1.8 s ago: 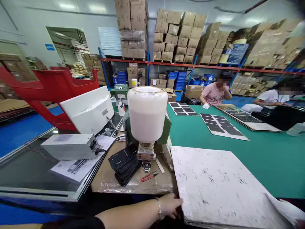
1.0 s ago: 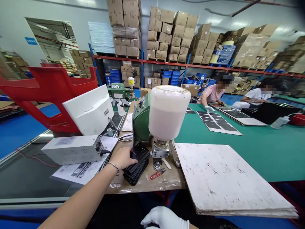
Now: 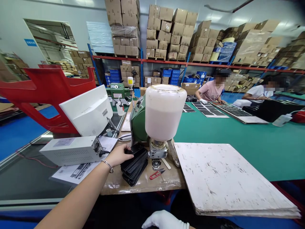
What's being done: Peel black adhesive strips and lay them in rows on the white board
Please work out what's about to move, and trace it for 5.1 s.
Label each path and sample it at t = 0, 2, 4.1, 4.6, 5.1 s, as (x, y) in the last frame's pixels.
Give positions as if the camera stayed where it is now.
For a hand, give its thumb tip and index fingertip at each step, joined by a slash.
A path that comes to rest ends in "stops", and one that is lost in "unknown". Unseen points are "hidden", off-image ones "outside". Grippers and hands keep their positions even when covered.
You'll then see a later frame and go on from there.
black rectangular strip: hidden (173, 181) (144, 196) (179, 169) (121, 177)
left hand: (134, 155)/(131, 151) (163, 188)/(166, 182) (143, 193)/(144, 198) (164, 164)/(164, 171) unknown
right hand: outside (187, 173)/(184, 179) (148, 185)/(151, 179) (189, 169)/(186, 166) (135, 172)/(135, 171)

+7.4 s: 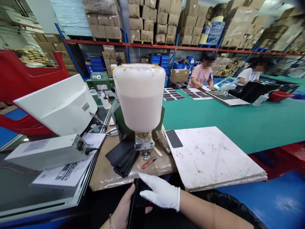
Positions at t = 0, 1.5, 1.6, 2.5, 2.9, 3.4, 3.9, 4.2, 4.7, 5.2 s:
black rectangular strip: (141, 200) (108, 174) (113, 178) (123, 185) (143, 188) (161, 159) (107, 181) (143, 192) (151, 179) (137, 187)
black rectangular strip: hidden hidden hidden (97, 206) (109, 222) (128, 192) (115, 207) (106, 217) (111, 193) (93, 206)
right hand: (141, 199)/(137, 176) (127, 167)/(122, 174) (133, 170)/(128, 177) (131, 164)/(126, 166) (147, 176)/(151, 171) (169, 157)/(167, 154) (123, 171)/(124, 170) (146, 194)/(145, 179) (147, 170)/(146, 166) (133, 177)/(131, 170)

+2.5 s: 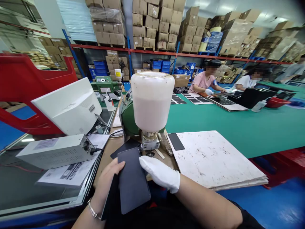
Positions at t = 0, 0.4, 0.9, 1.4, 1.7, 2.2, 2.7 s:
black rectangular strip: (133, 180) (150, 185) (166, 158) (119, 175) (150, 187) (158, 176) (146, 182)
black rectangular strip: (111, 197) (120, 214) (137, 186) (126, 199) (119, 208) (122, 186) (106, 198)
left hand: (129, 161)/(132, 157) (147, 192)/(146, 195) (149, 155)/(148, 163) (101, 176)/(110, 175) (146, 175)/(143, 184) (136, 153)/(152, 160) (121, 159)/(141, 159)
right hand: (141, 160)/(135, 163) (155, 173)/(158, 169) (175, 156)/(173, 154) (135, 166)/(134, 166) (154, 189)/(152, 177) (155, 166)/(153, 163) (143, 172)/(140, 166)

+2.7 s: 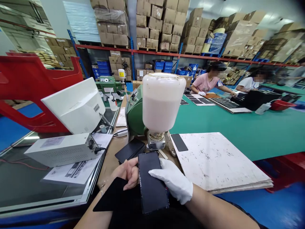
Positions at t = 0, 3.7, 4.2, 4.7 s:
black rectangular strip: (152, 182) (194, 143) stops
black rectangular strip: (113, 197) (136, 214) (133, 218) (146, 198)
right hand: (150, 172)/(146, 166) (151, 222)/(140, 222) (149, 227)/outside (159, 201)/(151, 206)

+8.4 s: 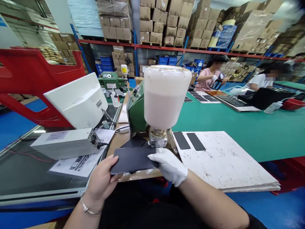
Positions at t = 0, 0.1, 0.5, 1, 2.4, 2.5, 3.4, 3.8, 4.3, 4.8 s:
black rectangular strip: (135, 160) (124, 165) (148, 186) (169, 172) (206, 141) stops
black rectangular strip: hidden hidden hidden hidden hidden hidden (146, 193) (161, 202) (181, 155) (125, 164)
black rectangular strip: hidden hidden hidden hidden hidden hidden hidden (142, 192) (154, 182) (99, 203)
right hand: (149, 156)/(148, 160) (140, 158)/(137, 161) (155, 187)/(152, 173) (167, 163)/(163, 159) unknown

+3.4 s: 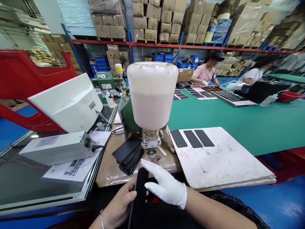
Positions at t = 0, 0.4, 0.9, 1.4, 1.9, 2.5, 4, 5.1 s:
black rectangular strip: (140, 197) (156, 205) (175, 156) (117, 168) (163, 178) (126, 187) (131, 196) (134, 190)
black rectangular strip: hidden (136, 196) (147, 186) (88, 213) (143, 188) (103, 213) (94, 219) hidden
left hand: (139, 191)/(146, 181) (133, 179)/(142, 175) (164, 158)/(164, 161) (106, 171)/(106, 185) (159, 163)/(160, 164) (123, 167)/(126, 161) (126, 181)/(125, 189) unknown
right hand: (149, 187)/(144, 163) (164, 187)/(164, 181) (187, 153)/(185, 152) (134, 161)/(135, 166) (173, 158)/(168, 164) (129, 164)/(129, 170) (147, 187)/(147, 173) (134, 183)/(128, 171)

